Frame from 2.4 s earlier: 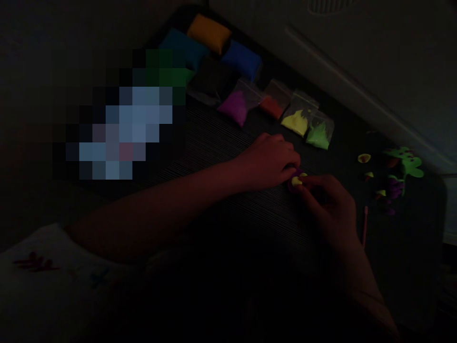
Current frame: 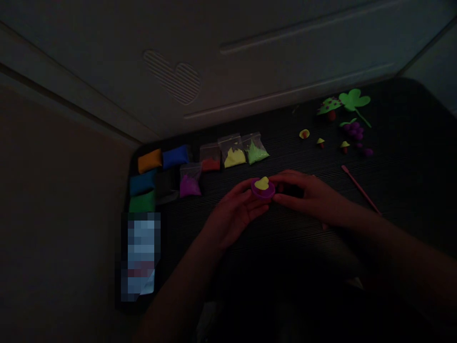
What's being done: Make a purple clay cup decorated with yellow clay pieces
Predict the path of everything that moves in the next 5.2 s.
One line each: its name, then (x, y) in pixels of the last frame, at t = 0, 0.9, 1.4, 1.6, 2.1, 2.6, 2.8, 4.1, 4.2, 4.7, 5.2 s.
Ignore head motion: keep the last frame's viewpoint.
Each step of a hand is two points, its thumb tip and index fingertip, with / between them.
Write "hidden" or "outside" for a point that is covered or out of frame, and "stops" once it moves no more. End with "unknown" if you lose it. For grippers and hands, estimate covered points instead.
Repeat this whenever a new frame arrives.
purple clay base with yellow mushrooms: (264, 189) (242, 185) (252, 189) (261, 195) (267, 195) (269, 197) (273, 200) (266, 195) (265, 196) (263, 196) (261, 195)
small yellow-capped clay mushroom: (321, 143) (321, 143) (321, 143) (321, 143) (321, 143) (321, 143) (321, 143) (321, 143) (321, 143) (319, 143) (311, 146)
left hand: (253, 192)/(257, 181) (232, 184)/(247, 182) (241, 185)/(254, 186) (250, 188)/(263, 187) (248, 199)/(267, 187) (263, 209)/(268, 186) (268, 213)/(273, 190) (255, 201)/(268, 186) (255, 202)/(267, 187) (249, 199)/(265, 187) (244, 197)/(262, 188)
right hand: (275, 200)/(264, 183) (275, 202)/(264, 182) (270, 205)/(263, 177) (267, 211)/(260, 181) (273, 210)/(263, 183) (289, 196)/(277, 170) (288, 203)/(278, 188) (326, 137)/(322, 129) (324, 139)/(320, 131) (321, 142)/(318, 139) (314, 149)/(311, 140)

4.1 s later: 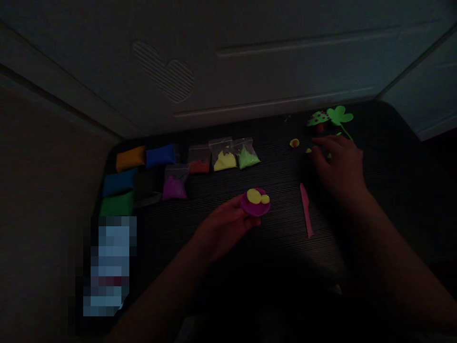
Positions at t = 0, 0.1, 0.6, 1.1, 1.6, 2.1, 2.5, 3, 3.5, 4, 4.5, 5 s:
purple clay base with yellow mushrooms: (256, 203) (255, 204) (253, 204) (250, 203) (258, 204) (257, 203) (256, 202) (255, 201) (256, 201) (254, 196) stops
small yellow-capped clay mushroom: (309, 152) (309, 152) (307, 154) (295, 160) (260, 204) (250, 210) (244, 212) (243, 214) (241, 214) (243, 208) (250, 200) (267, 183)
left hand: (244, 209)/(258, 194) (244, 210)/(257, 194) (238, 207)/(255, 195) (233, 205)/(252, 195) (247, 209)/(263, 195) (252, 215)/(260, 191) (253, 217)/(259, 189) (255, 218)/(258, 188) (256, 218)/(258, 188) (254, 209)/(255, 184) (251, 204)/(252, 183) (253, 205)/(250, 183)
right hand: (315, 149)/(311, 141) (313, 151)/(309, 142) (310, 153)/(307, 150) (304, 160)/(301, 151) (281, 209)/(275, 198) (276, 213)/(270, 201) (273, 213)/(269, 202) (274, 213)/(270, 201) (273, 213)/(267, 201) (270, 210)/(264, 199) (271, 204)/(265, 196) (277, 192)/(273, 185)

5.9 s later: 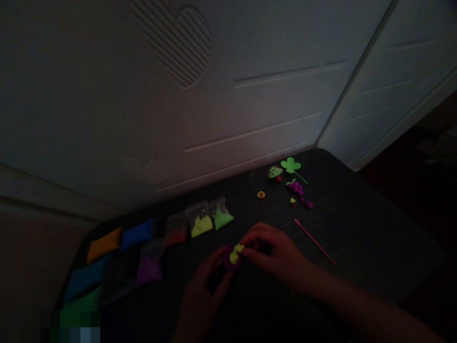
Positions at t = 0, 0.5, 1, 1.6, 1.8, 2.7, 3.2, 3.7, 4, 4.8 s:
small yellow-capped clay mushroom: (240, 249) (240, 249) (240, 250) (240, 248) (241, 248) (242, 246) (242, 246) (242, 246) (248, 235) (247, 237)
right hand: (244, 254)/(239, 249) (244, 254)/(238, 250) (244, 253)/(239, 248) (244, 254)/(239, 249) (244, 254)/(239, 249) (246, 250)/(242, 244) (246, 249)/(243, 244) (246, 250)/(242, 244) (250, 238)/(248, 234) (250, 240)/(247, 237)

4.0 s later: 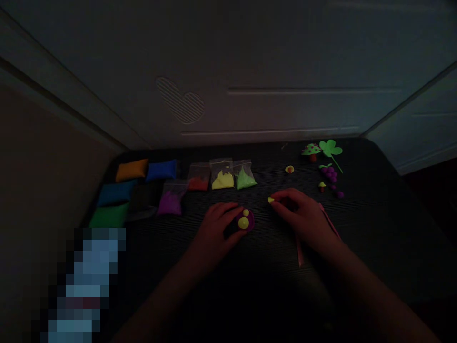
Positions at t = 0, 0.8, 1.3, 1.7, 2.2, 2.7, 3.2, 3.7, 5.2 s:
small yellow-capped clay mushroom: (271, 200) (269, 203) (268, 204) (260, 217) (255, 222) (255, 221) (251, 225) stops
left hand: (243, 229)/(244, 210) (248, 232)/(245, 207) (249, 230)/(246, 210) (245, 226)/(243, 209) (246, 227)/(248, 220) stops
right hand: (273, 204)/(270, 200) (271, 206)/(268, 202) (272, 207)/(268, 203) (264, 221)/(260, 216) (259, 225)/(255, 219) (259, 225)/(255, 219) (256, 229)/(252, 223) stops

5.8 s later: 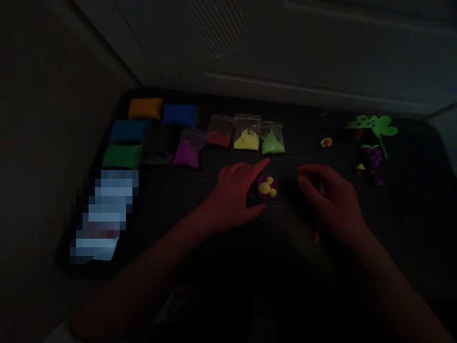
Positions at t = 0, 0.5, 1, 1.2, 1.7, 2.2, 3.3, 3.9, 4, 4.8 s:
purple clay base with yellow mushrooms: (268, 188) (268, 182) (267, 184) (267, 185) (273, 192) (277, 190) (276, 189) (270, 192) (270, 194) (268, 196)
small yellow-capped clay mushroom: (273, 192) (273, 188) (264, 183) (265, 187) (274, 199) (278, 197) (275, 195) (266, 199) (267, 202) (262, 201)
left hand: (263, 205)/(270, 162) (267, 197)/(265, 153) (264, 199)/(266, 156) (266, 199)/(266, 155) (269, 212)/(273, 162) (266, 193)/(270, 162) (265, 190)/(268, 168) (259, 193)/(266, 167) (260, 196)/(268, 170) (259, 194)/(266, 172)
right hand: (300, 181)/(296, 170) (303, 181)/(297, 171) (301, 184)/(293, 175) (297, 189)/(289, 180) (291, 195)/(284, 178) (293, 193)/(288, 179) (291, 192)/(285, 179) (284, 197)/(278, 184) (285, 196)/(279, 187) (285, 196)/(276, 192)

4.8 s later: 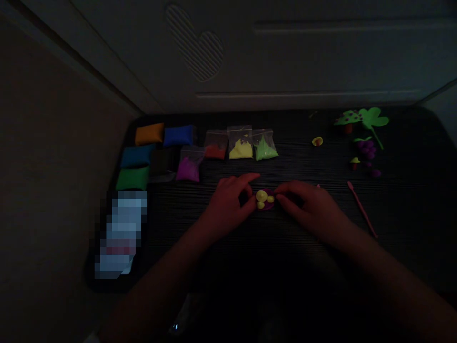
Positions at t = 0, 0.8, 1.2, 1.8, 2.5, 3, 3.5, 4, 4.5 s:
left hand: (257, 198)/(261, 177) (257, 196)/(261, 178) (256, 196)/(260, 181) (257, 195)/(259, 191) (257, 195)/(259, 192) (258, 194)/(259, 192) (257, 194)/(258, 192) (257, 195)/(256, 192) (253, 196)/(253, 194)
right hand: (281, 198)/(273, 195) (277, 205)/(267, 200) (277, 204)/(268, 200) (275, 193)/(272, 193) (274, 193)/(271, 193) (272, 192)/(269, 193) (273, 193)/(270, 192) (275, 195)/(271, 193) (279, 197)/(274, 195)

